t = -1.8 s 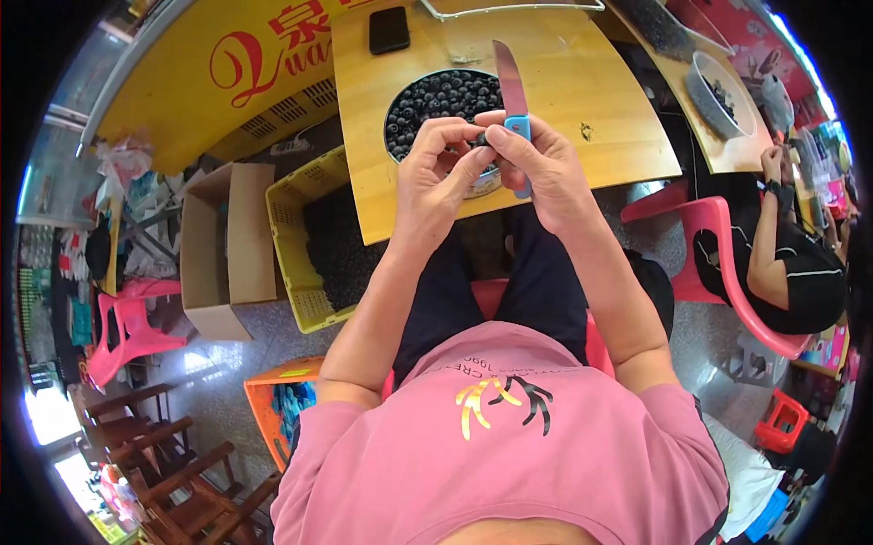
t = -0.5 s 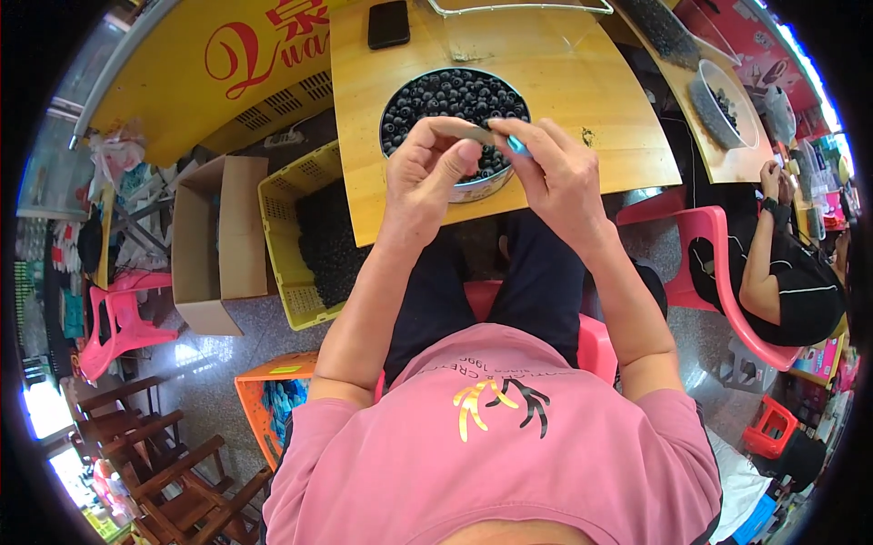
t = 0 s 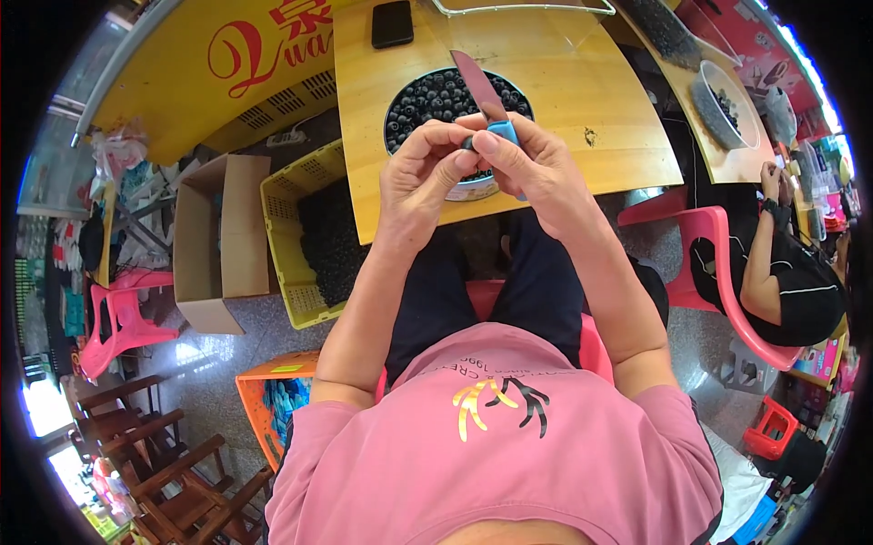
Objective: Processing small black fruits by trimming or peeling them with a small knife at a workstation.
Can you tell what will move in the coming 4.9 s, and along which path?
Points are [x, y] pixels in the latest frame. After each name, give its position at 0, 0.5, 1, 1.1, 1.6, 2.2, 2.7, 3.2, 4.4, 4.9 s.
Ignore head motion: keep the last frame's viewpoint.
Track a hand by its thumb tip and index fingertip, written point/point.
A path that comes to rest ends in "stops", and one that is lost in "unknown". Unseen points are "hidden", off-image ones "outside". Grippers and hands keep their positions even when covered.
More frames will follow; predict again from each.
small knife with blue handle: [498, 120] [548, 121] [563, 139] [553, 136] [511, 122] [509, 126] [511, 124] [514, 119] [485, 150] [478, 161]
small black fruit: hidden hidden hidden hidden [479, 146] [473, 150] [476, 153] [477, 145] [453, 156] [455, 152]
left hand: [468, 153]/[471, 135] [340, 191]/[332, 178] [458, 139]/[464, 130] [466, 139]/[468, 133] [481, 154]/[479, 136] [475, 160]/[471, 143] [478, 164]/[477, 146] [476, 160]/[474, 147] [453, 169]/[449, 155] [452, 165]/[450, 150]
right hand: [487, 131]/[465, 126] [536, 129]/[518, 124] [548, 146]/[533, 139] [540, 145]/[525, 137] [486, 136]/[479, 131] [484, 144]/[479, 141] [486, 144]/[483, 141] [495, 139]/[483, 135] [481, 160]/[475, 147] [488, 165]/[480, 146]

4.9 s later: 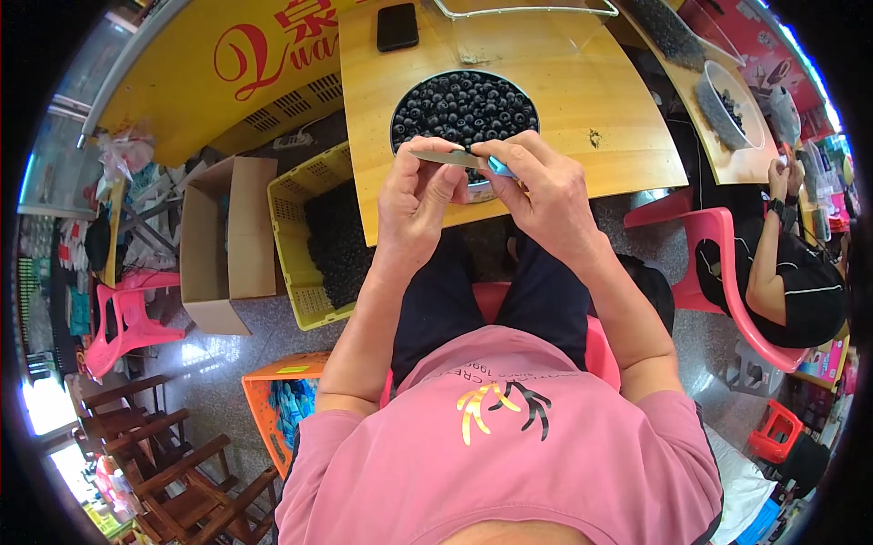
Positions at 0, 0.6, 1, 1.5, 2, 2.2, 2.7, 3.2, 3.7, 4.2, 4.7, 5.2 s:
small knife with blue handle: [484, 163] [488, 141] [557, 123] [550, 143] [530, 141] [517, 132] [517, 133] [515, 132] [513, 136] [494, 155] [516, 129] [505, 134]
small black fruit: [461, 154] [462, 177] hidden hidden hidden hidden hidden hidden hidden hidden hidden hidden
small black fruit: hidden hidden hidden hidden [453, 145] [486, 153] [482, 151] [480, 156] [469, 149] [471, 148] [472, 153] [469, 159]
left hand: [458, 168]/[456, 153] [455, 186]/[458, 170] [348, 198]/[343, 185] [441, 157]/[439, 148] [449, 155]/[452, 141] [473, 158]/[474, 142] [483, 163]/[481, 146] [483, 169]/[481, 149] [472, 161]/[470, 147] [475, 159]/[470, 141] [477, 167]/[476, 152] [467, 169]/[470, 153]
right hand: [494, 168]/[486, 148] [479, 153]/[461, 151] [549, 125]/[523, 121] [547, 149]/[521, 142] [524, 148]/[501, 145] [505, 139]/[485, 138] [500, 142]/[486, 142] [496, 143]/[478, 135] [500, 150]/[492, 132] [499, 163]/[496, 143] [504, 140]/[496, 132] [487, 144]/[471, 141]

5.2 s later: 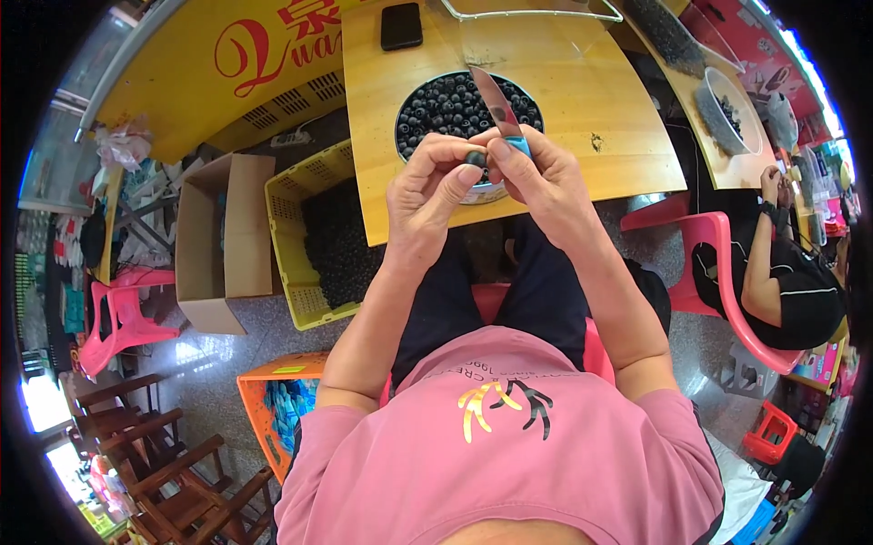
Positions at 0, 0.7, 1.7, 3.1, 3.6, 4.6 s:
small knife with blue handle: [513, 136] [490, 162] [552, 141] [511, 134] [510, 138] [516, 132]
left hand: [475, 170]/[477, 154] [469, 168]/[469, 151] [360, 200]/[349, 188] [486, 174]/[476, 152] [487, 183]/[479, 162] [481, 163]/[482, 152]
right hand: [495, 145]/[478, 142] [501, 166]/[491, 144] [534, 149]/[521, 145] [497, 142]/[477, 136] stops

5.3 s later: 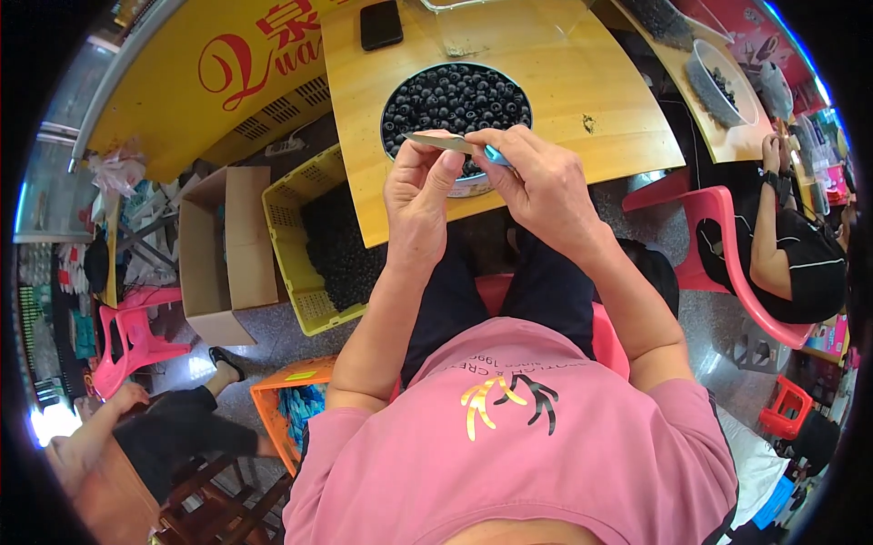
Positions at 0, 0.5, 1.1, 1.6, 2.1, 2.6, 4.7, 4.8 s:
small knife with blue handle: [479, 150] [496, 129] [548, 117] [559, 136] [515, 119] [520, 117] [513, 126] [511, 125]
left hand: [451, 154]/[451, 135] [465, 158]/[466, 142] [337, 196]/[329, 183] [447, 128]/[440, 118] [472, 149]/[473, 137] [489, 160]/[483, 143] [468, 156]/[461, 137] [470, 159]/[464, 138]
right hand: [486, 159]/[480, 137] [483, 143]/[472, 137] [530, 124]/[514, 122] [544, 141]/[529, 139] [486, 134]/[478, 127] [492, 137]/[486, 126] [488, 144]/[479, 143] [490, 140]/[479, 144]

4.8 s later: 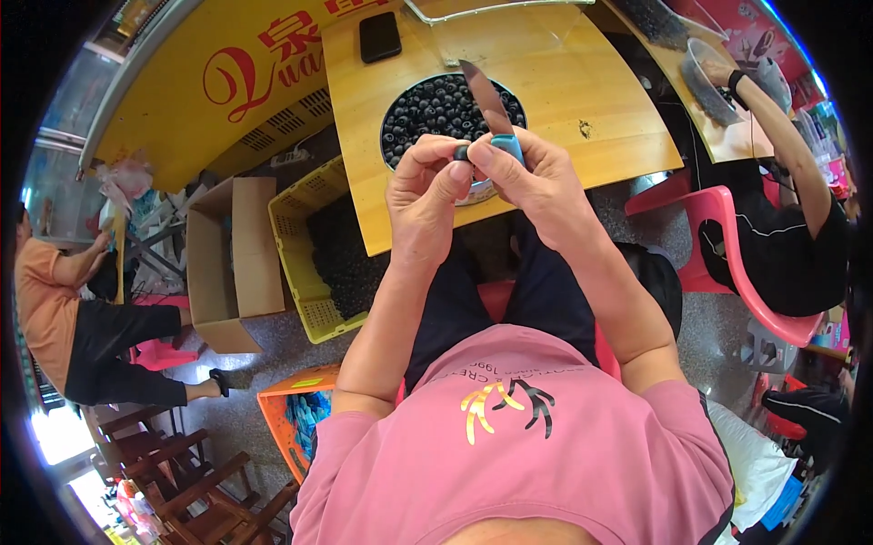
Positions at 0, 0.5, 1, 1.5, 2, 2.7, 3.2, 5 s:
small knife with blue handle: [502, 134] [519, 137] [546, 140] [558, 143] [570, 146] [549, 126] [525, 124] [515, 120]
small black fruit: [462, 153] [396, 183] hidden hidden hidden hidden hidden hidden
small black fruit: hidden hidden hidden hidden hidden [502, 137] [489, 151] [481, 157]
left hand: [464, 168]/[457, 148] [400, 196]/[389, 182] [436, 157]/[431, 144] [485, 147]/[480, 134] [512, 131]/[512, 118] [501, 146]/[496, 132] [492, 159]/[488, 143] [477, 167]/[480, 153]
right hand: [481, 149]/[472, 154] [495, 145]/[487, 160] [527, 148]/[517, 161] unknown

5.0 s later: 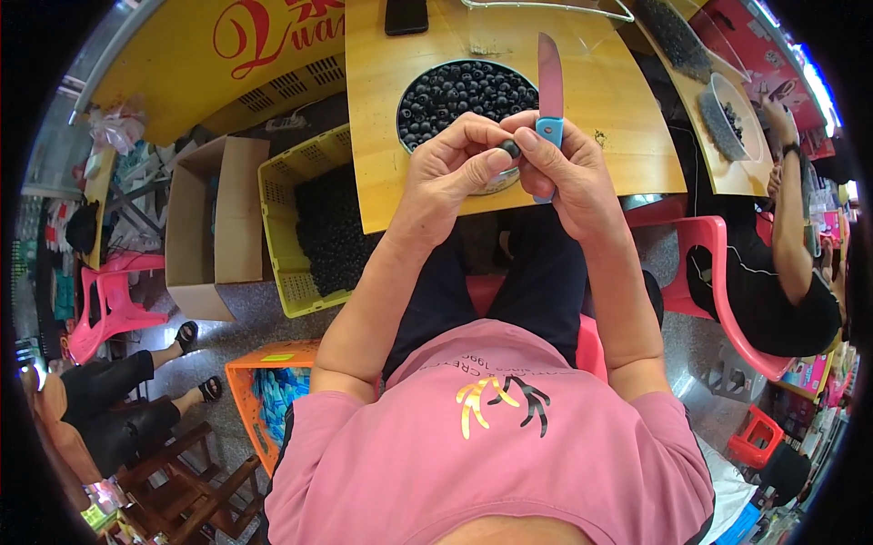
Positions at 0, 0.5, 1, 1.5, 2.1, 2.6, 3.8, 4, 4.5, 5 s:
small knife with blue handle: [550, 119] [534, 150] [568, 128] [594, 141] [596, 158] [595, 160] [570, 122] [567, 118] [555, 137] [537, 152]
small black fruit: [509, 149] [507, 141] [400, 144] hidden hidden hidden hidden hidden hidden hidden
small black fruit: hidden hidden hidden hidden hidden [523, 148] [519, 124] [518, 130] [514, 138] [519, 143]
left hand: [504, 158]/[508, 144] [504, 151]/[504, 139] [397, 158]/[393, 144] [486, 162]/[487, 143] [518, 167]/[521, 154] [515, 156]/[515, 137] [517, 139]/[516, 113] [517, 146]/[518, 124] [514, 154]/[513, 136] [514, 155]/[514, 141]
right hand: [526, 131]/[507, 126] [527, 154]/[523, 138] [555, 135]/[550, 121] [583, 143]/[571, 138] [585, 161]/[574, 155] [585, 163]/[573, 156] [539, 131]/[530, 126] [534, 130]/[528, 131] [542, 145]/[532, 145] [543, 157]/[542, 132]

